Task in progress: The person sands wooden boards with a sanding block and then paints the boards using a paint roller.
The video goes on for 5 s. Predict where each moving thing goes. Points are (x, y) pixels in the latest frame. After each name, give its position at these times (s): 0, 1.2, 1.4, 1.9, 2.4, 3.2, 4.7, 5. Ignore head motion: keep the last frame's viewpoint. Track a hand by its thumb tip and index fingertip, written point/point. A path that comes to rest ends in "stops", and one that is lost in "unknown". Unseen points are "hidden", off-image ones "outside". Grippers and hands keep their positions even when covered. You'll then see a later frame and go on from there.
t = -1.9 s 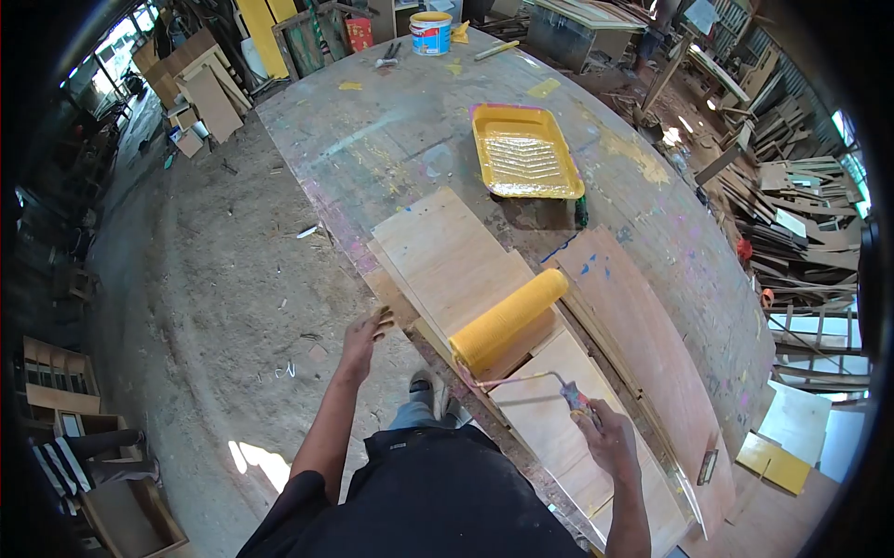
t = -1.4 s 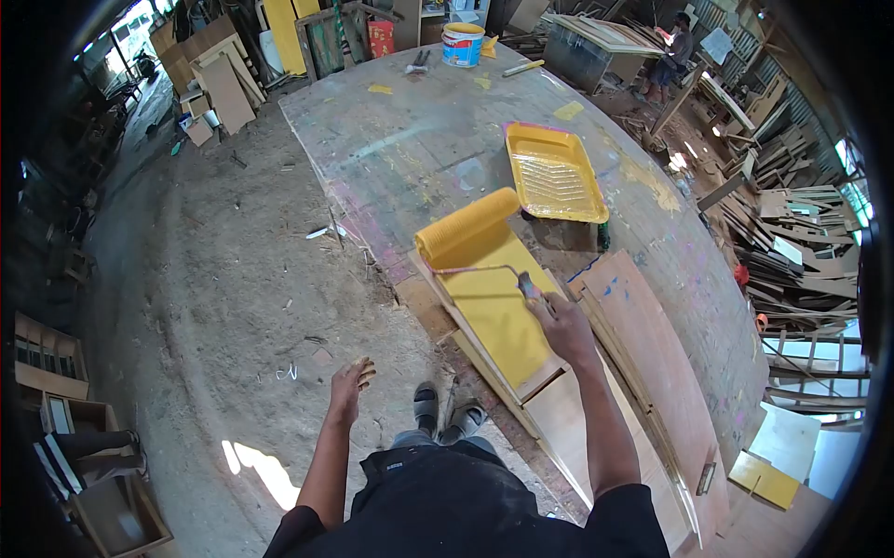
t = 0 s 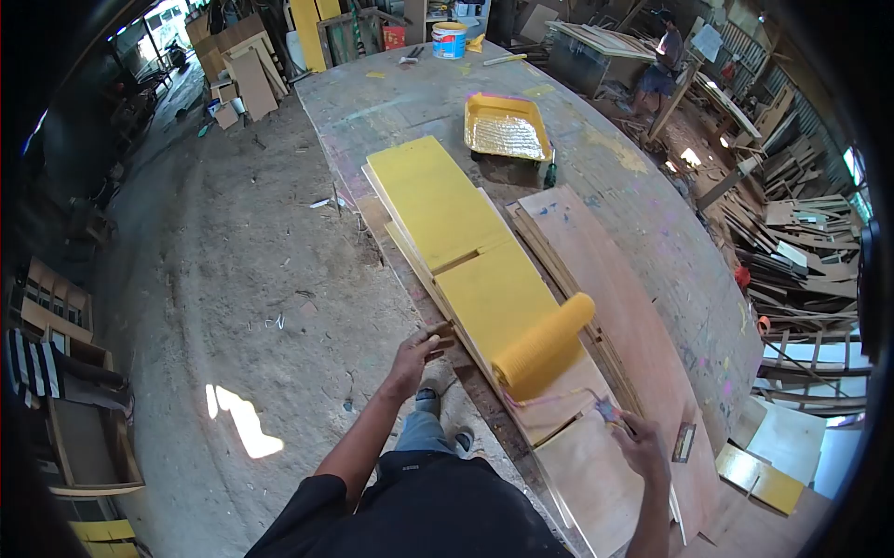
yellow paint roller: (543, 339) (460, 223) (533, 325) (625, 489) (538, 340) (649, 535) (620, 502) (588, 453)
long plywood board with two slots: (500, 314) (500, 314) (500, 314) (500, 314) (500, 314) (528, 389) (506, 324) (506, 324)
left hand: (437, 338)/(447, 325) (411, 367)/(419, 361) (444, 384)/(452, 376) (469, 383)/(487, 379) (435, 403)/(454, 399) (538, 482)/(549, 473) (505, 483)/(521, 470) (433, 484)/(444, 476)
right hand: (611, 429)/(617, 416) (514, 304)/(526, 307) (584, 423)/(591, 417) (665, 553)/(670, 539) (586, 417)/(591, 403) outside outside/(660, 547) (631, 526)/(639, 514)

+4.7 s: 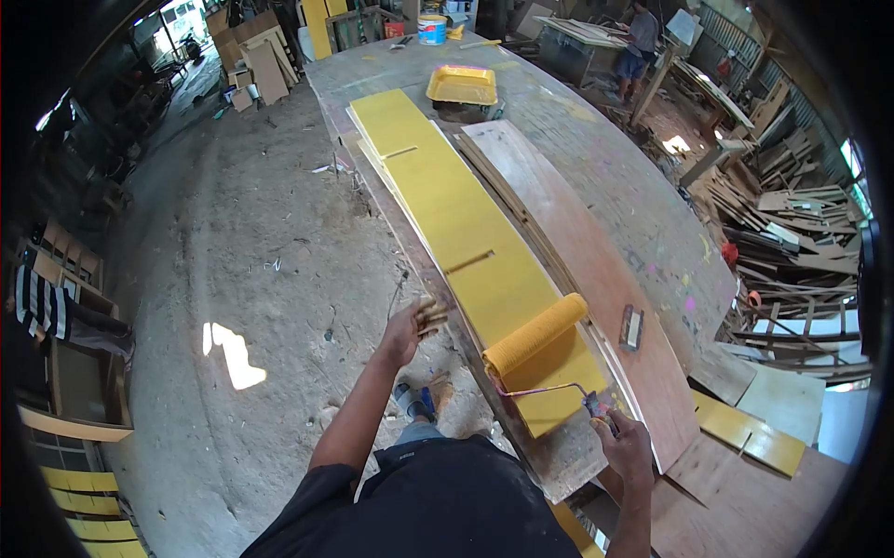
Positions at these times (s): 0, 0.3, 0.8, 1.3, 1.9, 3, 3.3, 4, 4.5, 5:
yellow paint roller: (536, 335) (486, 262) (425, 170) (378, 103) (364, 80) (431, 166) (512, 272) (576, 390) (550, 358) (447, 205)
left hand: (416, 299)/(437, 299) (362, 317)/(375, 318) (300, 304)/(310, 307) (279, 271)/(287, 277) (275, 267)/(281, 271) (338, 232)/(359, 234) (419, 216)/(422, 219) (439, 209)/(420, 211) (422, 201)/(420, 209) (350, 210)/(364, 224)
right hand: (597, 426)/(605, 417) (544, 347)/(556, 342) (466, 224)/(484, 229) (407, 136)/(422, 140) (386, 99)/(400, 104) (474, 216)/(487, 222) (564, 366)/(574, 363) (628, 477)/(639, 461) (615, 448)/(625, 433) (500, 268)/(514, 274)

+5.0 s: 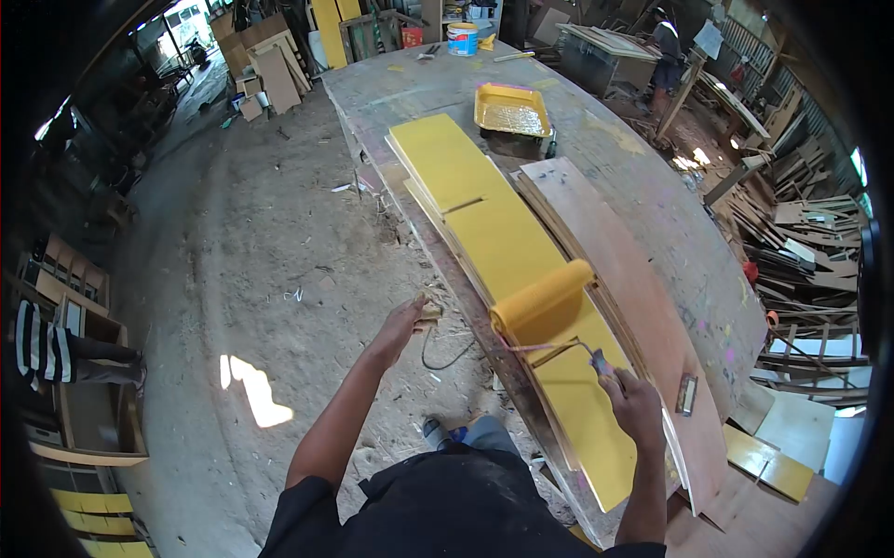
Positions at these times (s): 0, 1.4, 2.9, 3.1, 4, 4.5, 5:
yellow paint roller: (542, 296) (500, 109) (514, 120) stops
long plywood board with two slots: (513, 272) (513, 272) (515, 313) (513, 306) (512, 341) (558, 554) outside
left hand: (423, 295)/(433, 303) (376, 179)/(390, 187) (408, 203)/(423, 212) (408, 195)/(422, 201) (390, 203)/(408, 205) (531, 380)/(559, 384) (647, 531)/(657, 531)
right hand: (606, 382)/(614, 381) (504, 116)/(512, 125) (541, 421)/(539, 423) (537, 416)/(536, 407) (509, 451)/(520, 436) outside outside

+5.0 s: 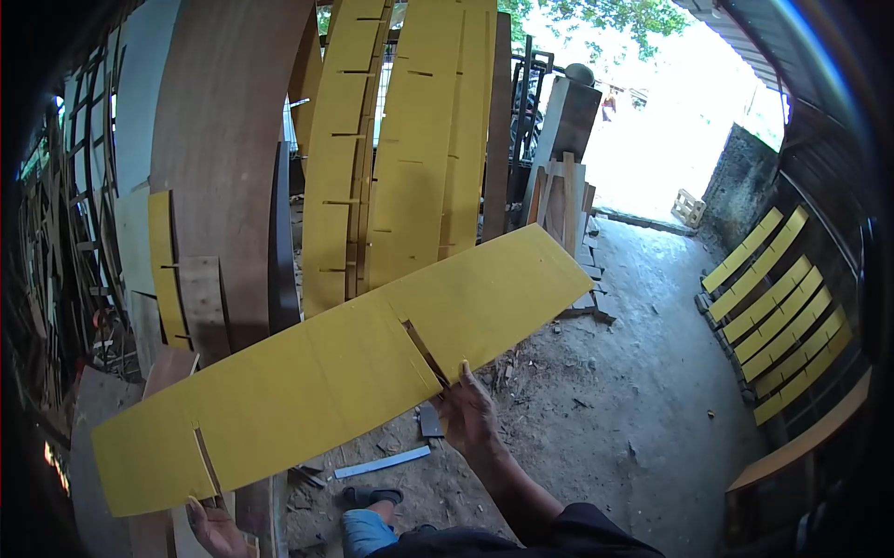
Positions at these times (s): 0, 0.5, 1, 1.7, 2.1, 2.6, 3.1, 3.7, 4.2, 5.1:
long plywood board with two slots: (332, 379) (253, 261) (206, 228) (178, 215) (160, 236) (170, 259) (174, 281) stops
sanding block: (149, 474) (149, 474) (149, 474) (149, 474) (149, 474) (149, 474) (149, 474) (149, 474) (149, 474) (144, 503)
left hand: (192, 506)/(187, 484) (167, 365)/(169, 354) (171, 285)/(174, 280) (164, 377)/(150, 389) (171, 374)/(149, 396) (169, 371)/(148, 393) (168, 375)/(149, 396) (332, 496)/(330, 511) (428, 556)/outside unknown
right hand: (468, 367)/(446, 355) (402, 285)/(392, 269) (351, 213)/(338, 210) (209, 201)/(212, 205) (180, 243)/(185, 245) (194, 271)/(198, 268) (217, 318)/(219, 319) (191, 483)/(167, 475) (207, 525)/(181, 511) (149, 514)/(137, 501)

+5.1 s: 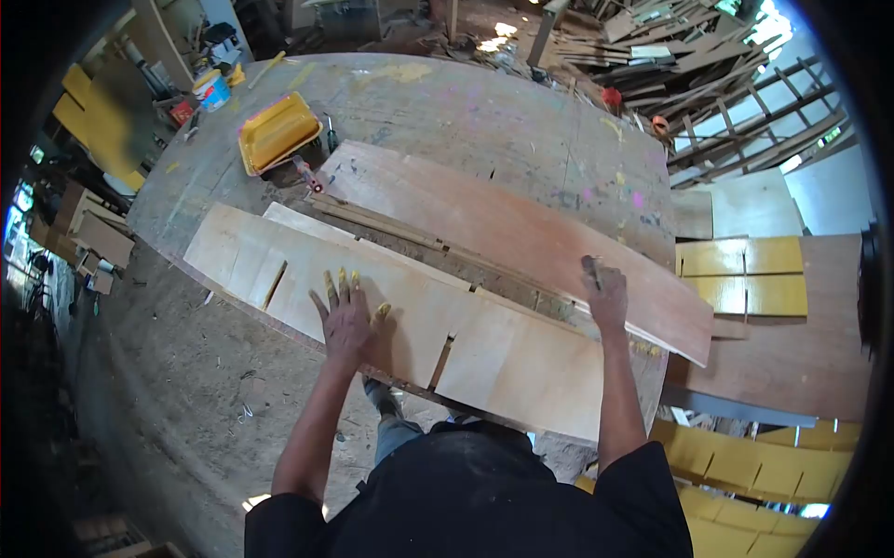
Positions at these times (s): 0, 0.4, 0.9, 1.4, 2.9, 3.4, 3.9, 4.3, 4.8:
long plywood board with two slots: (391, 318) (396, 322) (402, 327) (409, 324) (371, 314) (377, 311) (352, 297) (346, 295) (325, 276)
sanding block: (592, 273) (488, 347) (612, 383) (573, 355) (423, 323) (317, 283) (234, 236) (221, 216) (189, 251)
left hand: (385, 307)/(351, 275) (378, 294)/(356, 254) (379, 293)/(356, 253) (381, 289)/(360, 251) (350, 289)/(335, 252) (194, 267)/(196, 266) stops
right hand: (584, 283)/(596, 264) (469, 370)/(471, 353) (592, 379)/(607, 367) (585, 367)/(596, 359) (417, 340)/(408, 327) (310, 298)/(302, 283) (232, 250)/(227, 242) (218, 230)/(211, 226) (190, 258)/(183, 251)

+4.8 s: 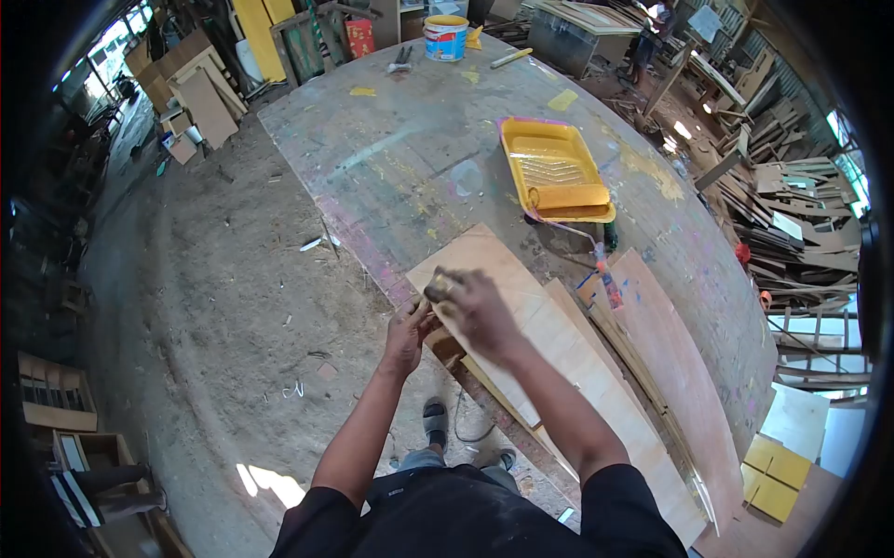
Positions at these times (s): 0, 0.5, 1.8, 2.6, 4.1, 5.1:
long plywood board with two slots: (562, 384) (554, 392) (572, 410) (576, 438) (618, 455) (585, 411)
sanding block: (446, 289) (460, 231) (510, 276) (678, 496) (632, 503) (660, 456)
left hand: (430, 303)/(435, 295) (446, 315)/(442, 303) (436, 312)/(441, 297) (450, 307)/(422, 286) (643, 439)/(651, 406) (520, 323)/(501, 287)
right hand: (450, 307)/(441, 289) (457, 243)/(448, 229) (501, 298)/(495, 284) (665, 500)/(679, 494) (623, 523)/(627, 511) (647, 467)/(653, 452)

